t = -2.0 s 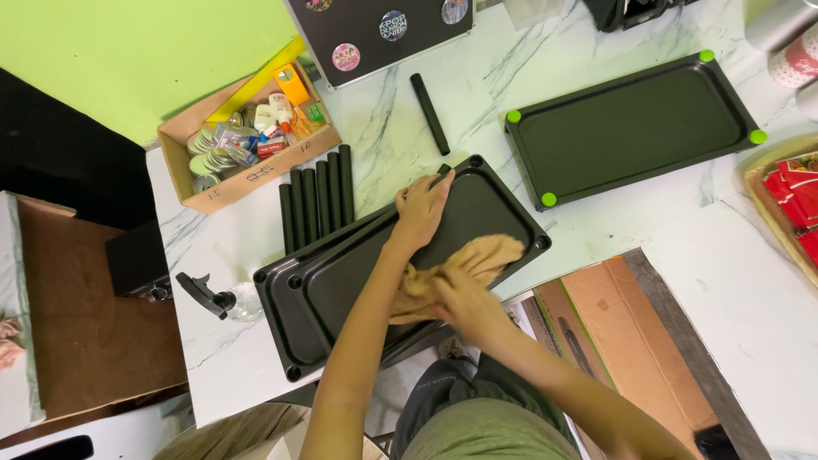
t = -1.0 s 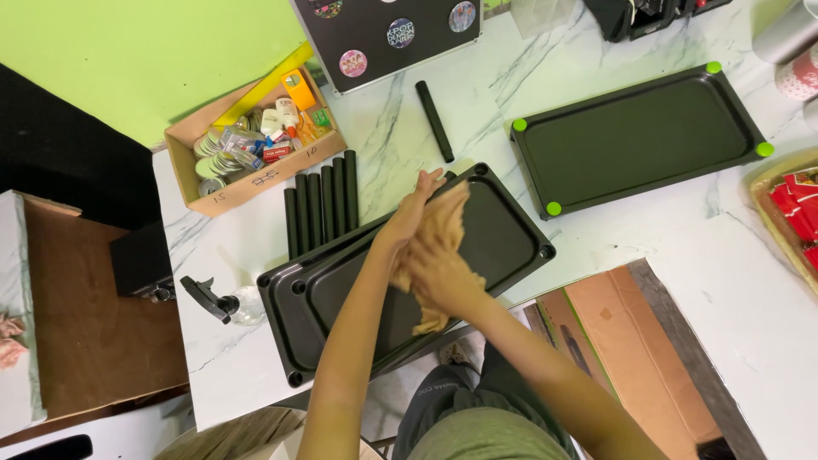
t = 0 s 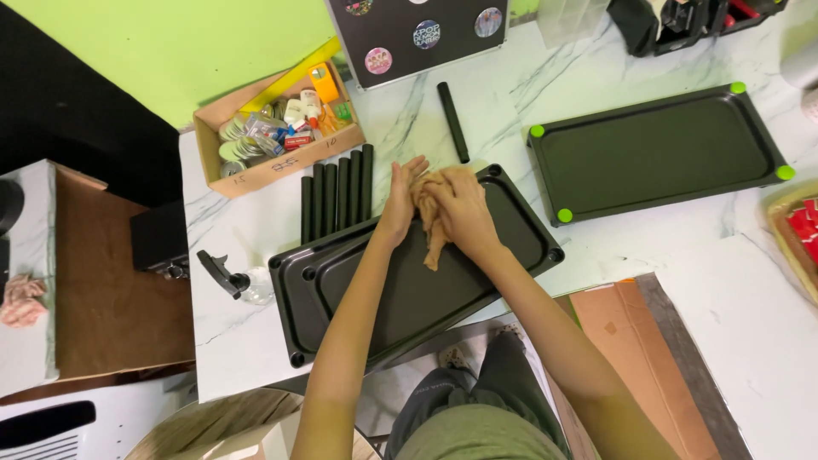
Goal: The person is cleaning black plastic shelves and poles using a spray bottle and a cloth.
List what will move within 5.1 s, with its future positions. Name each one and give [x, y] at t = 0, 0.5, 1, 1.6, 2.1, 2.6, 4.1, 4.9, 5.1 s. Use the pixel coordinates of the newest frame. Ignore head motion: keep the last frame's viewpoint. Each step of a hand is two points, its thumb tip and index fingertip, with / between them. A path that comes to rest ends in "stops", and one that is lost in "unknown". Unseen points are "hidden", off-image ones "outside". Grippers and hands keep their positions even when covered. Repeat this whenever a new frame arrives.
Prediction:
tan cleaning cloth: [432, 208] [468, 194] [475, 175] [442, 200] [412, 269] [380, 265] [547, 231] [576, 250] [609, 216]
black plastic shelf with open corner holes: [424, 266] [425, 269] [449, 281] [442, 283] [472, 295] [453, 284] [406, 272] [479, 316] [483, 304]
left hand: [395, 164]/[424, 158] [427, 208]/[419, 193] [450, 201]/[443, 178] [404, 238]/[398, 217] [411, 299]/[396, 263] [392, 289]/[380, 269] [362, 384]/[278, 432] [498, 309]/[483, 293] [496, 310]/[482, 294]
right hand: [438, 205]/[429, 188] [466, 166]/[482, 158] [472, 133]/[491, 139] [421, 194]/[460, 160] [385, 282]/[450, 248] [378, 273]/[406, 257] [523, 263]/[543, 261] [557, 273]/[567, 252] [596, 241]/[592, 253]

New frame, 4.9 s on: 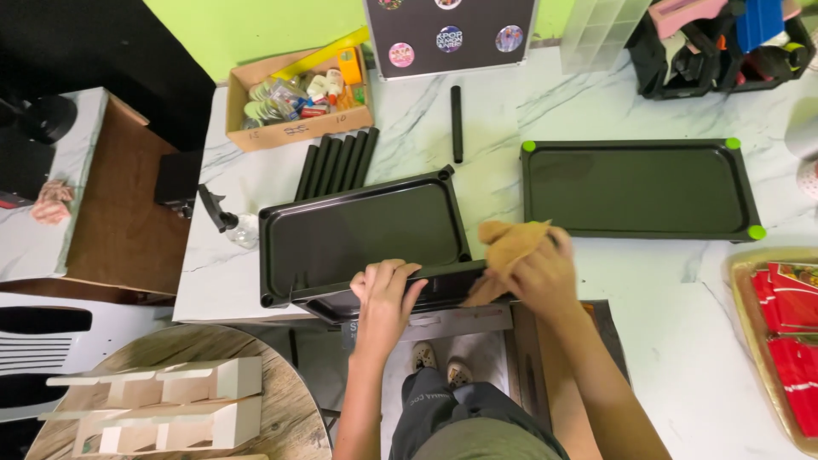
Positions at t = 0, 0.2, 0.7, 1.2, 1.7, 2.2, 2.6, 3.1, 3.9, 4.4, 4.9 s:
tan cleaning cloth: [511, 252] [563, 236] [535, 278] [585, 198] [443, 221] [393, 208] [365, 162] [362, 177] [485, 177] [445, 281] [480, 276]
black plastic shelf with open corner holes: [409, 289] [423, 286] [430, 288] [450, 256] [410, 271] [360, 282] [349, 244] [356, 251] [371, 237] [417, 241] [338, 269]
left hand: [426, 286]/[415, 268] [424, 286]/[414, 269] [419, 287]/[410, 270] [377, 283]/[371, 271] [322, 311]/[272, 280] [337, 274]/[315, 231] [330, 220]/[302, 181] [332, 238]/[293, 194] [357, 241]/[337, 208] [362, 248]/[344, 223] [221, 284]/[206, 267]
right hand: [491, 269]/[503, 252] [545, 256]/[542, 269] [531, 269]/[528, 253] [529, 230]/[543, 226] [387, 265]/[402, 235] [354, 243]/[356, 208] [333, 184]/[338, 163] [338, 201]/[325, 173] [472, 194]/[490, 169] [452, 264]/[452, 261] [451, 287]/[463, 266]

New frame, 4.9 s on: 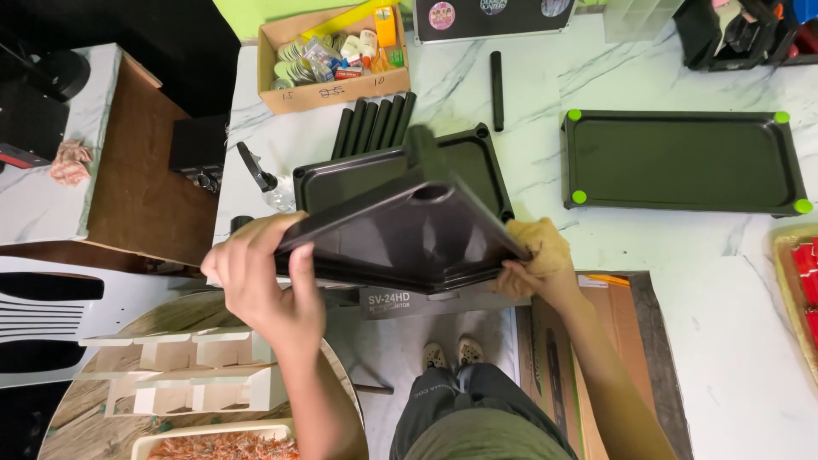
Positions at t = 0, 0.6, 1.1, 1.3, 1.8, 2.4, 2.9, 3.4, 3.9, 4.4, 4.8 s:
tan cleaning cloth: [537, 249] [516, 303] [466, 269] [367, 272] [411, 258] [466, 249] [464, 263] [427, 267] [425, 287] [427, 291] [457, 277]
black plastic shelf with open corner holes: [406, 233] [428, 288] [442, 293] [446, 292] [451, 286] [453, 291] [453, 288] [455, 287] [451, 287] stops
left hand: [317, 235]/[298, 219] [305, 262]/[278, 228] [341, 279]/[331, 255] [340, 284]/[333, 259] [342, 281]/[339, 261] stops
right hand: [505, 259]/[519, 238] [487, 305]/[496, 311] [446, 287]/[446, 268] [406, 310]/[398, 281] [360, 287]/[350, 270] [416, 255]/[408, 243] [385, 285]/[380, 261] [350, 323]/[347, 312] [409, 382]/[398, 369] [390, 381]/[377, 366] [503, 330]/[506, 325]

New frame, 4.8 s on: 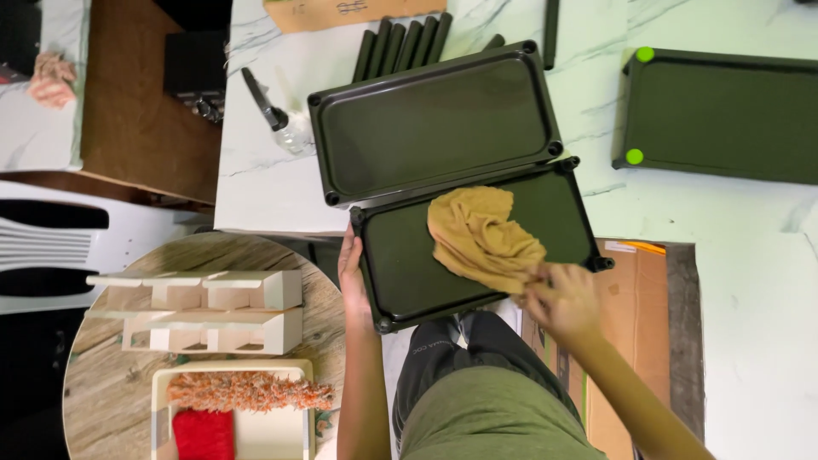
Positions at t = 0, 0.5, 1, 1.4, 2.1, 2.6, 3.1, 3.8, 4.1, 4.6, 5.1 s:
tan cleaning cloth: [483, 239] [523, 234] [535, 227] [522, 215] [449, 280] [531, 241] [459, 232] [432, 198] [464, 252] [470, 253] [548, 206]
black plastic shelf with open corner holes: [470, 245] [486, 240] [495, 233] [487, 230] [493, 229] [488, 230] [502, 228] [498, 231] [494, 222] [497, 224] [463, 237]
left hand: [358, 239]/[357, 218] [368, 245]/[365, 227] [385, 247]/[368, 227] [383, 243]/[367, 227] [382, 243]/[366, 223] [375, 238]/[358, 218] [378, 230]/[370, 205] [383, 212]/[373, 185] [379, 202]/[369, 178] [376, 205]/[369, 184] [348, 208]/[336, 183]
right hand: [529, 297]/[533, 292] [582, 258]/[590, 258] [586, 245]/[607, 233] [554, 169]/[591, 177] [447, 272]/[427, 245] [491, 217]/[510, 163] [369, 213]/[360, 194] [450, 123]/[436, 156] [396, 343]/[390, 320] [391, 302]/[412, 303] [563, 138]/[572, 133]

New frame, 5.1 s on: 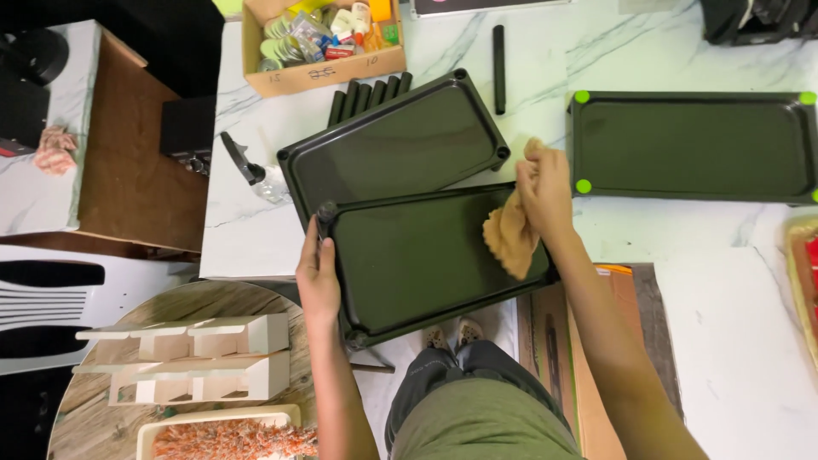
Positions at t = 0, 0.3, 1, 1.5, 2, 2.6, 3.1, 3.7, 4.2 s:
tan cleaning cloth: [514, 227] [518, 223] [546, 252] [534, 247] [560, 275] [582, 256] [441, 238] [421, 243] [439, 247]
black plastic shelf with open corner holes: [437, 262] [432, 260] [429, 253] [437, 249] [493, 165] [572, 145] [410, 163] [396, 164] [394, 165]
left hand: [327, 241]/[315, 219] [327, 238]/[314, 215] [330, 210]/[320, 186] [358, 204]/[345, 160] [460, 156]/[430, 98] [398, 239]/[409, 258] [301, 221]/[293, 209] [281, 209]/[272, 195] [288, 207]/[273, 194]
right hand: [519, 166]/[528, 161] [513, 168]/[524, 176] [535, 258]/[548, 253] [545, 258]/[550, 245] [530, 273]/[556, 252] [623, 195]/[612, 215] [456, 191]/[455, 204] [428, 196]/[422, 211] [418, 199]/[431, 223]

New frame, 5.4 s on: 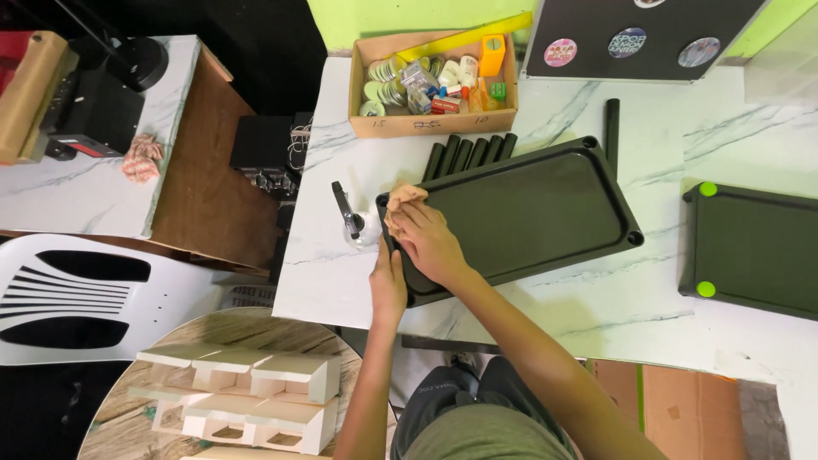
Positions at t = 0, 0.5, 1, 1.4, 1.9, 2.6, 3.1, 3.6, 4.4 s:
tan cleaning cloth: [404, 204] [422, 275] [603, 271] [767, 324] [786, 301] [725, 206] [699, 213] [731, 218] [653, 285]
black plastic shelf with open corner holes: [509, 218] [513, 220] [523, 221] [530, 228] stops
black plastic shelf with green corner caps: [764, 249] [764, 249] [764, 249] [764, 249] [777, 276] [765, 291] [717, 287] [669, 271] [668, 262]
left hand: [397, 253]/[384, 234] [398, 250]/[388, 227] [481, 253]/[480, 231] [651, 282]/[654, 267] [695, 237]/[681, 228] [712, 255]/[677, 236] [663, 254]/[660, 230] [610, 243]/[603, 231] [580, 218]/[598, 224]
right hand: [404, 240]/[397, 218] [436, 286]/[432, 284] [639, 261]/[622, 257] outside/[798, 304] outside/[807, 273] [718, 186]/[727, 170] [710, 191]/[715, 177] [725, 213]/[741, 192] [645, 327]/[629, 301]

